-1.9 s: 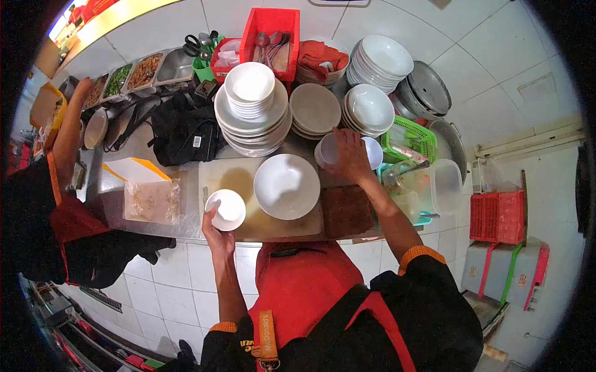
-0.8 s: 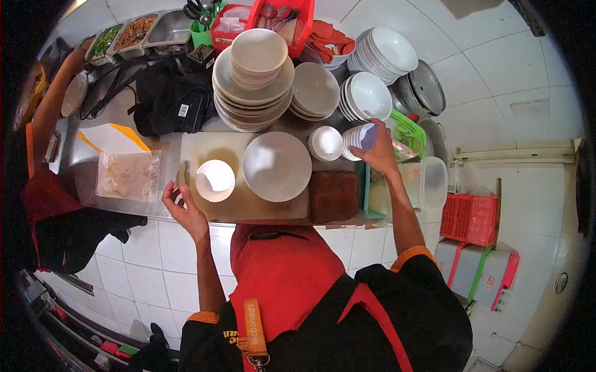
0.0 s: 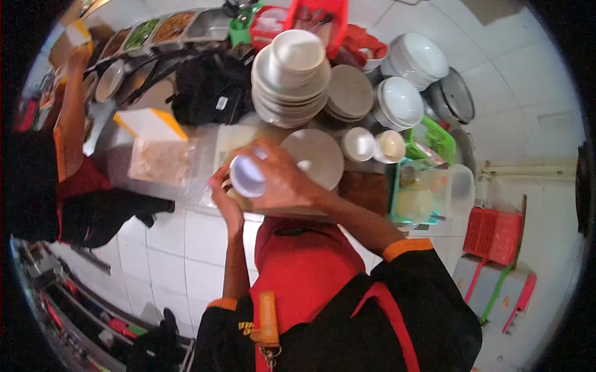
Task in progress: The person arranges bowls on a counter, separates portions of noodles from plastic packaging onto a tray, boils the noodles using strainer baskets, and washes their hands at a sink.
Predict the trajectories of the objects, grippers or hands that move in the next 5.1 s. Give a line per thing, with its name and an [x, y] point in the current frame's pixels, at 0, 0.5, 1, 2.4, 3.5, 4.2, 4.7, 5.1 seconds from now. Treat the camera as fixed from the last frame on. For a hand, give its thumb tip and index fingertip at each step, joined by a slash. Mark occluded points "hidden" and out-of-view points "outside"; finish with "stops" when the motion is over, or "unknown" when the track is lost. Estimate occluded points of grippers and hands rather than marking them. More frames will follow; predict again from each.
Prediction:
small white bowl: [249, 170] [248, 169] [250, 172] hidden [374, 136] [372, 135] [372, 135] hidden
stack of small lavender bowls: [248, 175] [362, 187] [368, 189] stops
stack of small cream bowls: [390, 146] [390, 146] [390, 146] [357, 149] [396, 143] [393, 147] [401, 135] [377, 133]
left hand: [209, 178]/[227, 166] [233, 168]/[230, 161] [248, 177]/[232, 167] [348, 140]/[349, 131] [361, 137]/[354, 124] [344, 139]/[343, 126] [328, 149]/[330, 138] [336, 172]/[340, 161]
right hand: [254, 199]/[241, 153] [358, 201]/[368, 169] [351, 159]/[356, 127] [350, 175]/[352, 132] [388, 157]/[404, 133] [387, 158]/[402, 130] [397, 150]/[410, 119] [386, 163]/[393, 149]

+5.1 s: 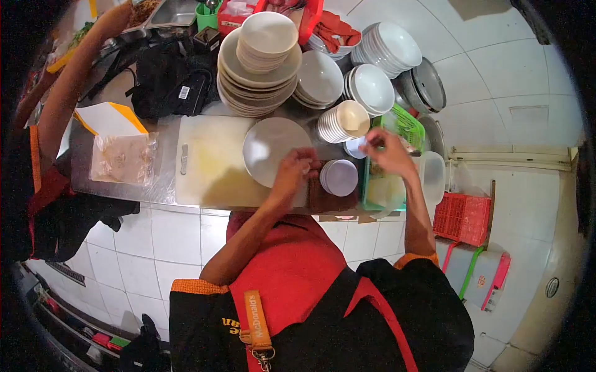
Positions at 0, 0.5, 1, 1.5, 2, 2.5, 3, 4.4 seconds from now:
stack of small lavender bowls: [339, 177] [374, 146] [364, 138] [372, 133] stops
stack of small white bowls: [267, 40] [267, 40] [267, 40] [267, 40] [267, 40] [267, 41] [273, 35] [321, 179]
large white bowl: [372, 88] [372, 88] [372, 88] [372, 88] [370, 89] [383, 84] [407, 85] [265, 47]
left hand: [307, 162]/[311, 150] [370, 169]/[366, 153] [328, 186]/[336, 190] [281, 175]/[291, 177] [223, 175]/[232, 174] [265, 68]/[238, 15] [282, 63]/[264, 1] [326, 212]/[331, 157]
right hand: [358, 151]/[365, 137] [378, 142]/[380, 133] [364, 155]/[371, 144] [388, 87]/[390, 85] [387, 99]/[391, 95] [402, 97]/[408, 92] [424, 105]/[427, 103] [334, 203]/[326, 149]

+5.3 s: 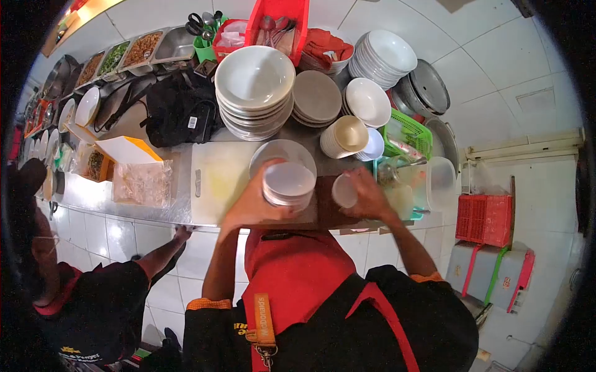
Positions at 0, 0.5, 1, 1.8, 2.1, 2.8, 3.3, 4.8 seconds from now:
stack of small cream bowls: [346, 136] [343, 137] [342, 136] [359, 196] [357, 197] [343, 137] stops
stack of small white bowls: [289, 186] [266, 195] [275, 205] [266, 206] [266, 202] [266, 192] [303, 190] [322, 199]
left hand: [293, 213]/[285, 161] [270, 222]/[254, 171] [272, 234]/[262, 186] [270, 228]/[261, 178] unknown
right hand: [346, 208]/[348, 172] [330, 159]/[352, 136] [327, 149]/[350, 128] [338, 212]/[360, 191] [329, 211]/[346, 194] [322, 150]/[358, 140] [317, 187]/[321, 171] [357, 196]/[359, 155]

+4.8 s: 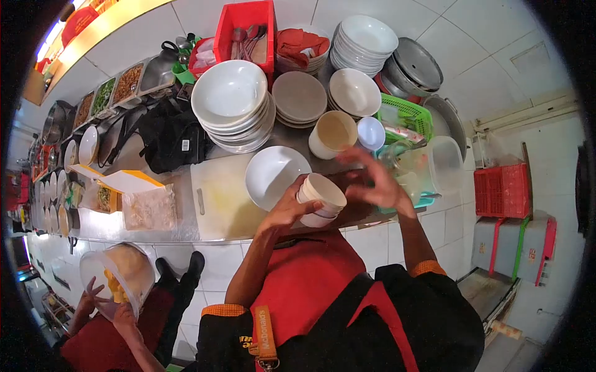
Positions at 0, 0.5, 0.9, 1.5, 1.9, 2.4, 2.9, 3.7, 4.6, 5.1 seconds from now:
stack of small cream bowls: [333, 134] [333, 134] [333, 134] [333, 134] [333, 134] [333, 134] [333, 132] [349, 157] [336, 131] [336, 131]
stack of small white bowls: [320, 200] [335, 207] [335, 214] [314, 207] [300, 205] [267, 202] [269, 202] [281, 197] [333, 206] [322, 208]
few nested small cream bowls: [324, 192] [343, 198] [358, 190] [348, 129] [346, 122] [340, 197] [340, 197] [340, 197] hidden hidden
left hand: [323, 203]/[320, 179] [341, 208]/[334, 186] [349, 210]/[343, 184] [304, 195]/[316, 184] [277, 192]/[305, 183] [234, 196]/[271, 179] [231, 195]/[267, 180] [248, 184]/[283, 172] [311, 178]/[328, 188] [306, 184]/[326, 187]
right hand: [348, 194]/[345, 151] [351, 217]/[338, 178] [370, 194]/[359, 174] [342, 152]/[345, 105] [344, 148]/[341, 100] [340, 205]/[343, 167] [332, 149]/[343, 102] [342, 176]/[353, 129] [342, 183]/[337, 177] [365, 131]/[370, 106]

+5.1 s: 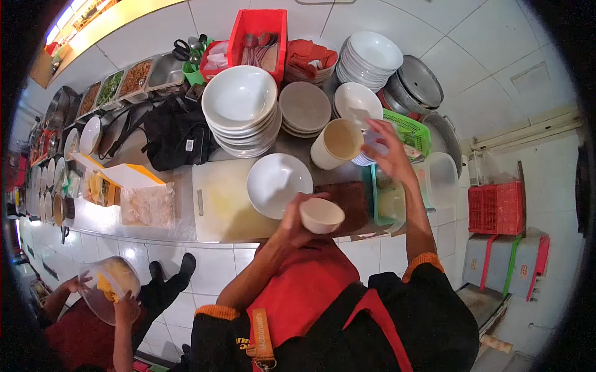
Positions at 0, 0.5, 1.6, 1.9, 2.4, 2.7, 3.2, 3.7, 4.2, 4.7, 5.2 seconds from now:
stack of small white bowls: [321, 216] [350, 210] hidden hidden hidden hidden hidden hidden hidden hidden hidden
large white bowl: [239, 97] [239, 97] [239, 97] [239, 97] [242, 93] [293, 92] [409, 183] [412, 180] [378, 67] [315, 89] [310, 96]
left hand: [308, 192]/[327, 195] [337, 194]/[349, 198] [274, 177]/[308, 176] [192, 148]/[209, 133] [213, 101]/[206, 96] [254, 95]/[239, 75] [391, 194]/[385, 147] [403, 181]/[389, 147] [301, 129]/[292, 120] [293, 113]/[296, 110] [304, 110]/[295, 109]
right hand: [367, 144]/[373, 121] [344, 153]/[344, 112] [322, 166]/[328, 111] [274, 122]/[283, 101] [267, 103]/[277, 89] [338, 109]/[354, 79] [410, 191]/[434, 175] [417, 185]/[422, 169] [392, 82]/[391, 65] [329, 87]/[321, 76] [325, 93]/[316, 80]

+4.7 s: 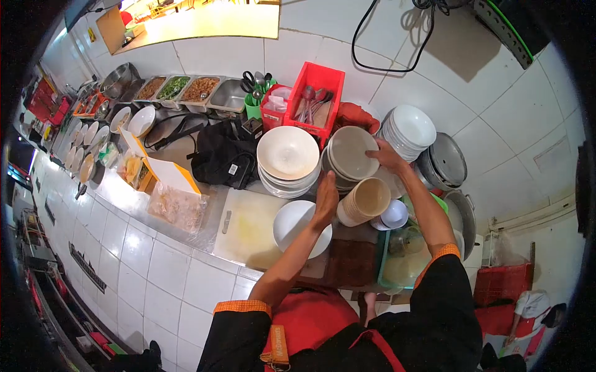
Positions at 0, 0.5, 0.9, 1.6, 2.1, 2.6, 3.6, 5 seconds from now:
stack of rooster-pattern bowls: [288, 153] [288, 153] [288, 153] [288, 153] [288, 153] [289, 153] [424, 235] [240, 231]
left hand: [331, 170]/[334, 167] [341, 170]/[333, 167] [340, 167]/[332, 166] [339, 175]/[341, 176] [261, 173]/[254, 166] [269, 164]/[266, 161] [378, 246]/[392, 202] [209, 231]/[226, 223]
right hand: [366, 154]/[362, 142] [362, 157]/[356, 144] [364, 159]/[357, 146] [361, 159]/[358, 154] [311, 149]/[318, 144] [305, 158]/[304, 147] [413, 265]/[452, 246] [259, 216]/[262, 212]

